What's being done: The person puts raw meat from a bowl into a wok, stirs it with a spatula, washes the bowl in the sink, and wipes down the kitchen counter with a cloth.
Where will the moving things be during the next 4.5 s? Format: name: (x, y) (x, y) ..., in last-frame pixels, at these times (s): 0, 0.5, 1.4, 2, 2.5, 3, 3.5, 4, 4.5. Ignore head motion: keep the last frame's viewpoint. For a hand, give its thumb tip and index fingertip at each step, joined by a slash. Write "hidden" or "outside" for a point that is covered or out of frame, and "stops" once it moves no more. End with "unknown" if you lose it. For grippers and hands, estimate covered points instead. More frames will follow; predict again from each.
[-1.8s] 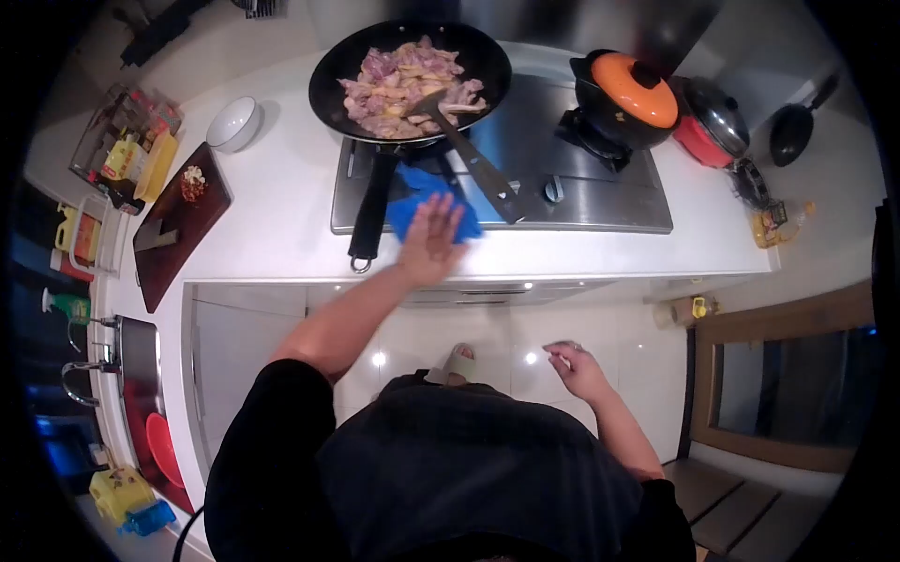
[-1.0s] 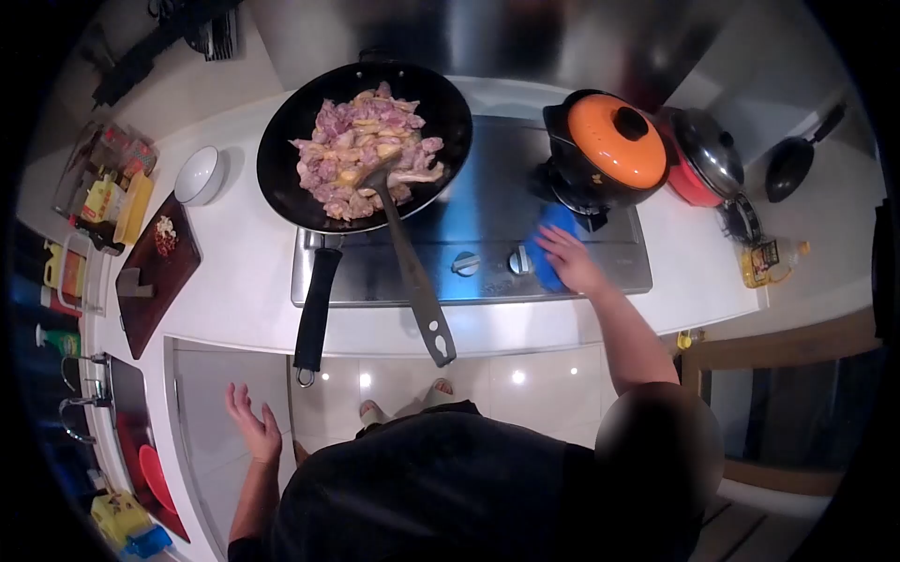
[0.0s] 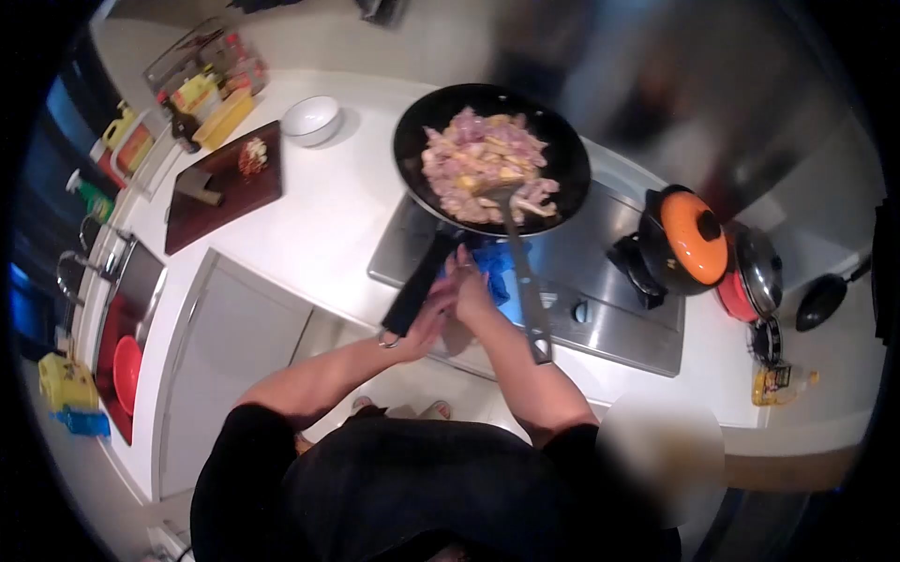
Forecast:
blue cleaning cloth: (489, 273) (396, 225) (421, 100) (367, 197) (182, 349) (115, 442) stops
metal spatula: (519, 263) (519, 263) (519, 263) (519, 263) (519, 263) (519, 263) (519, 263) (540, 191) (581, 159)
left hand: (440, 319)/(455, 296) (405, 256)/(406, 225) (426, 112)/(432, 106) (374, 239)/(386, 211) (223, 327)/(227, 314) (123, 437)/(127, 441) (241, 306)/(238, 304) (405, 281)/(414, 300) (407, 296)/(420, 300)
right hand: (448, 277)/(462, 251) (578, 388)/(589, 369) (478, 452)/(489, 436) (464, 411)/(465, 397) (431, 405)/(428, 393) (353, 380)/(352, 372) (518, 342)/(564, 304) (563, 233)/(547, 213) (636, 163)/(630, 159)

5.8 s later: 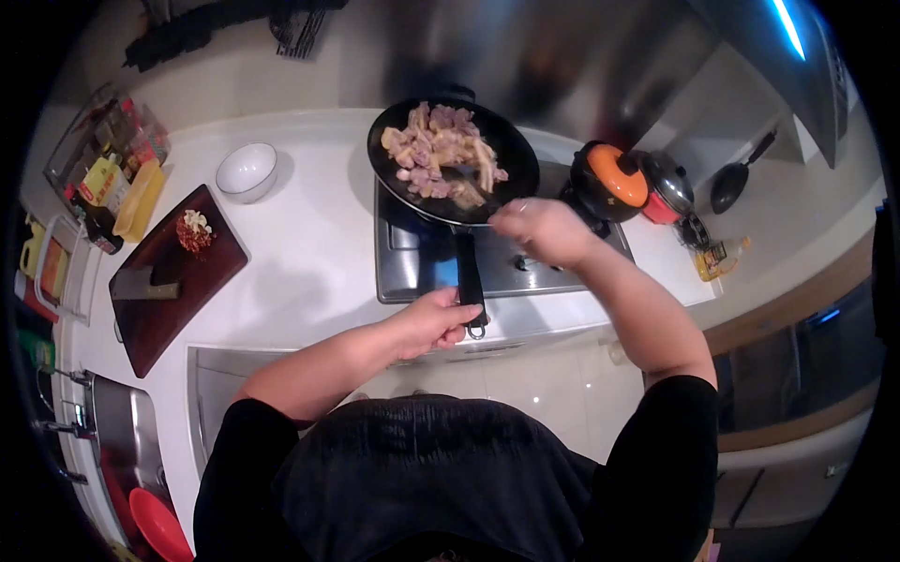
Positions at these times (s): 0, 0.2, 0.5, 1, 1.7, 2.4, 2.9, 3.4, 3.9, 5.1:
metal spatula: (487, 201) (553, 139) (541, 163) (510, 134) (502, 203) (562, 129) (508, 168) (536, 133) (501, 152) (515, 190)
raw meat pieces: (440, 149) (442, 154) (443, 155) (427, 162) (428, 162) (431, 159) (432, 158) (425, 167) (454, 165) (448, 162)
right hand: (517, 232)/(502, 223) (583, 109)/(581, 109) (604, 146)/(599, 146) (556, 122)/(549, 121) (554, 205)/(545, 203) (600, 96)/(596, 98) (564, 171)/(558, 168) (597, 117)/(590, 117) (534, 123)/(529, 126) (562, 223)/(542, 207)

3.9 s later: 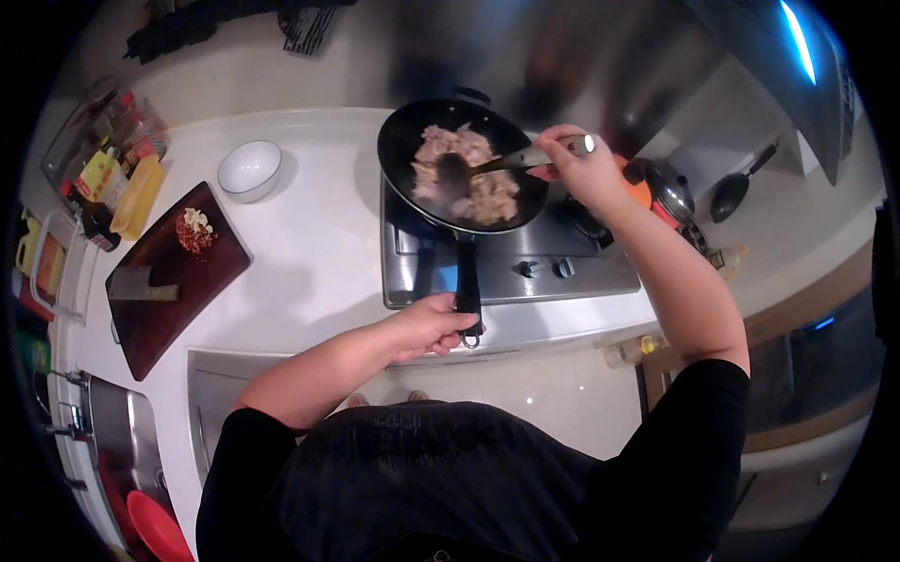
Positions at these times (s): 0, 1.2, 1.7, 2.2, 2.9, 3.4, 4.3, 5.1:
metal spatula: (509, 160) (528, 201) (530, 235) (492, 207) (516, 181) (539, 227) (529, 240) hidden
black wok with long handle: (463, 166) (470, 167) (476, 169) (496, 175) (505, 184) (512, 184) (469, 172) (465, 147)
left hand: (475, 317)/(475, 315) (475, 320)/(477, 315) (476, 321)/(479, 317) (479, 319)/(481, 313) (458, 304)/(466, 311) (446, 296)/(462, 304) (469, 319)/(479, 328) outside
right hand: (548, 137)/(542, 139) (571, 238)/(554, 223) (578, 289)/(560, 274) (520, 256)/(508, 246) (536, 222)/(524, 213) (563, 268)/(557, 262) (552, 290)/(537, 281) (325, 515)/(308, 504)

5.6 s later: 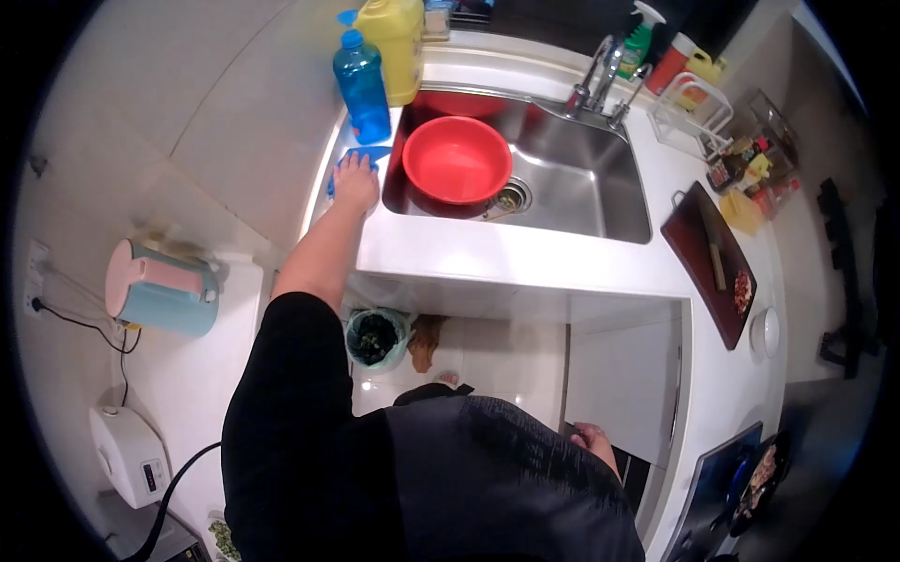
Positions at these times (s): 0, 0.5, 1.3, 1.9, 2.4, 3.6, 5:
blue cleaning cloth: (357, 164) (353, 168) (442, 59) (513, 15) (531, 40) (524, 37) (495, 39)
left hand: (373, 172)/(364, 154) (371, 175)/(357, 160) (456, 69)/(446, 63) (509, 23)/(509, 13) (544, 55)/(540, 56) (538, 51)/(534, 46) (491, 56)/(499, 42)
right hand: (576, 439)/(579, 427) (576, 376)/(574, 366) (640, 229)/(633, 227) (623, 196)/(616, 194) (641, 212)/(635, 210) (649, 216)/(644, 211) (650, 216)/(644, 210)

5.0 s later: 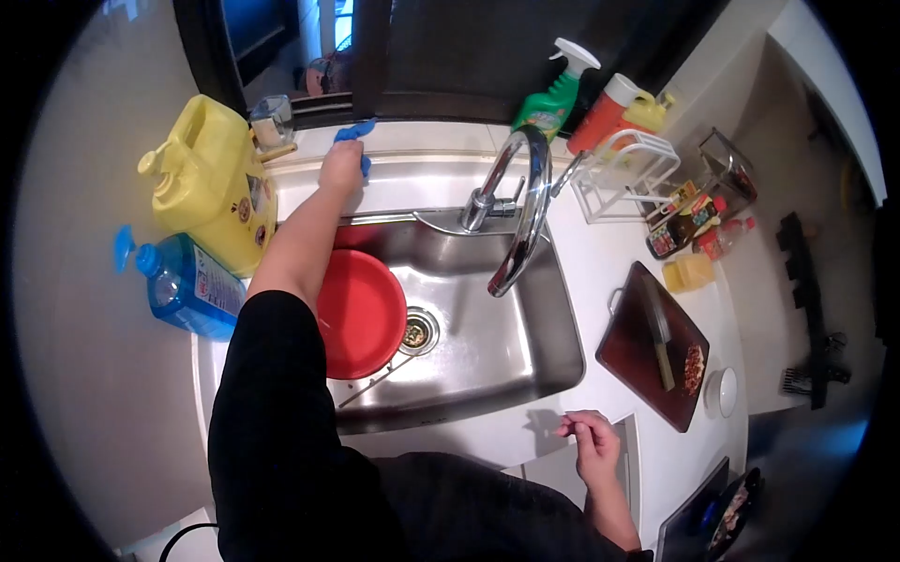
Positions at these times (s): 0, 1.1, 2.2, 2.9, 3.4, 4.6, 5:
blue cleaning cloth: (356, 142) (490, 136) (468, 158) (476, 158) (427, 161) (445, 210) (371, 238)
left hand: (356, 167)/(364, 143) (480, 149)/(476, 142) (454, 173)/(468, 162) (469, 173)/(483, 165) (412, 176)/(426, 163) (429, 235)/(447, 218) (363, 246)/(366, 240)
right hand: (578, 423)/(570, 418) (559, 405)/(551, 403) (550, 416)/(541, 411) (597, 431)/(590, 425) (614, 435)/(606, 431) (565, 396)/(554, 391) (534, 286)/(527, 273)

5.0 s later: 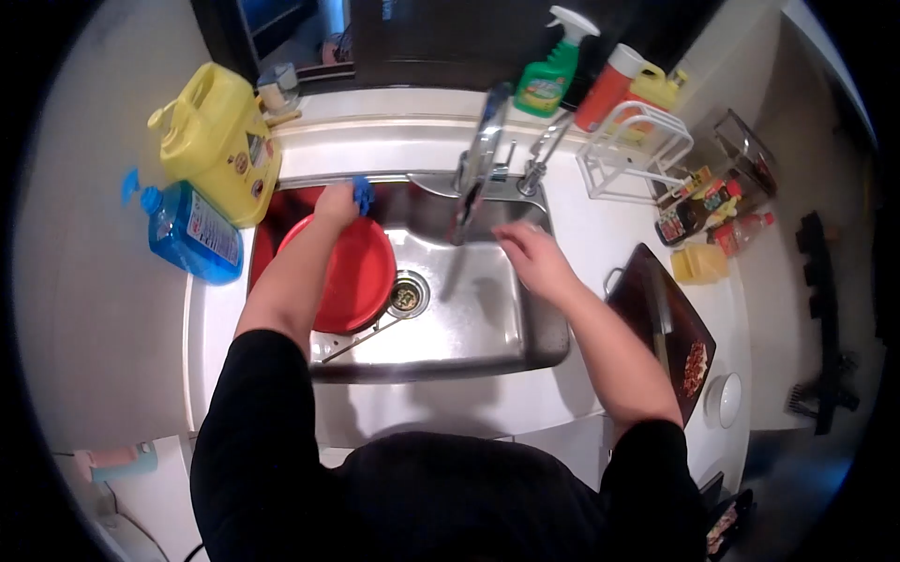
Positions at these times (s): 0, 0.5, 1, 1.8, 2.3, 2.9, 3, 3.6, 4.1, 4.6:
blue cleaning cloth: (361, 195) (442, 306) (474, 300) (426, 280) (494, 169) (473, 166) (472, 167) (487, 183) (503, 155) (475, 146)
chrome faucet lever: (508, 160) (508, 160) (508, 160) (508, 160) (508, 160) (510, 168) (505, 167) hidden hidden (548, 171)
left hand: (353, 202)/(357, 197) (444, 281)/(441, 277) (444, 270)/(454, 273) (434, 278)/(445, 266) (453, 238)/(454, 238) (455, 226)/(458, 224) (459, 235)/(461, 232) (427, 198)/(462, 205) (435, 191)/(468, 210) (440, 193)/(476, 213)
right hand: (506, 244)/(501, 231) (461, 235)/(453, 236) (423, 266)/(420, 261) (418, 279)/(431, 272) (496, 164)/(499, 166) (475, 167)/(475, 159) (479, 172)/(479, 163) (522, 172)/(534, 159) (480, 56)/(476, 65) (511, 92)/(498, 97)

